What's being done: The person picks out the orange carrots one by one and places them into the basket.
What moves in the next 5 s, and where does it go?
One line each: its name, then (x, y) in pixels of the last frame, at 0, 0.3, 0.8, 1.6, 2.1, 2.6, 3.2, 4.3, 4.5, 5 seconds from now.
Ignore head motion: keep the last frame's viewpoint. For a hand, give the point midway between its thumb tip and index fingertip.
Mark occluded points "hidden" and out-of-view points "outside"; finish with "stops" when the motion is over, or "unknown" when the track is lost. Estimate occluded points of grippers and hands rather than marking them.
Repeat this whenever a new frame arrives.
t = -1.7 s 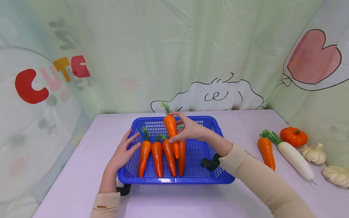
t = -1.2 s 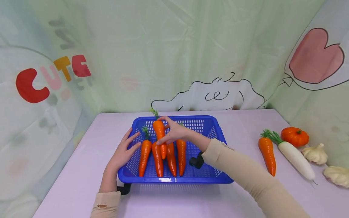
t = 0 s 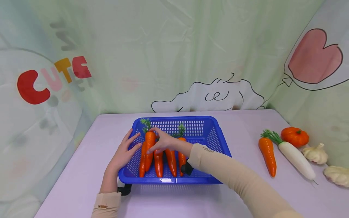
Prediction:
orange carrot with green top: (149, 149) (150, 155) stops
right hand: (156, 140) (157, 137) (162, 129) (187, 119) (205, 117) (221, 118) (244, 118) (266, 126) (268, 127) (272, 132)

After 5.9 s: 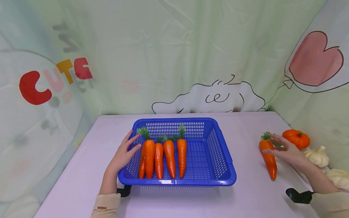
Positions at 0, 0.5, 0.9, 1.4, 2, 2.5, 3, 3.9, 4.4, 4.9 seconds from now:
orange carrot with green top: (269, 157) (271, 158) (269, 158) (267, 158) (267, 155) (263, 149) (253, 141) (225, 130) (206, 128) (191, 129)
right hand: (274, 142) (273, 146) (272, 150) (273, 150) (273, 147) (270, 142) (260, 132) (232, 120) (213, 119) (198, 122)

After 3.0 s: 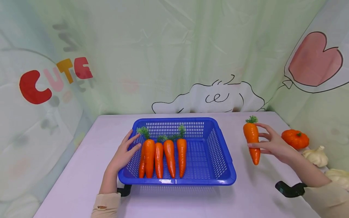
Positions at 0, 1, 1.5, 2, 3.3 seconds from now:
orange carrot with green top: (252, 141) (225, 130) (206, 127) (191, 129) (176, 145)
right hand: (260, 132) (232, 120) (213, 119) (198, 121) (181, 140)

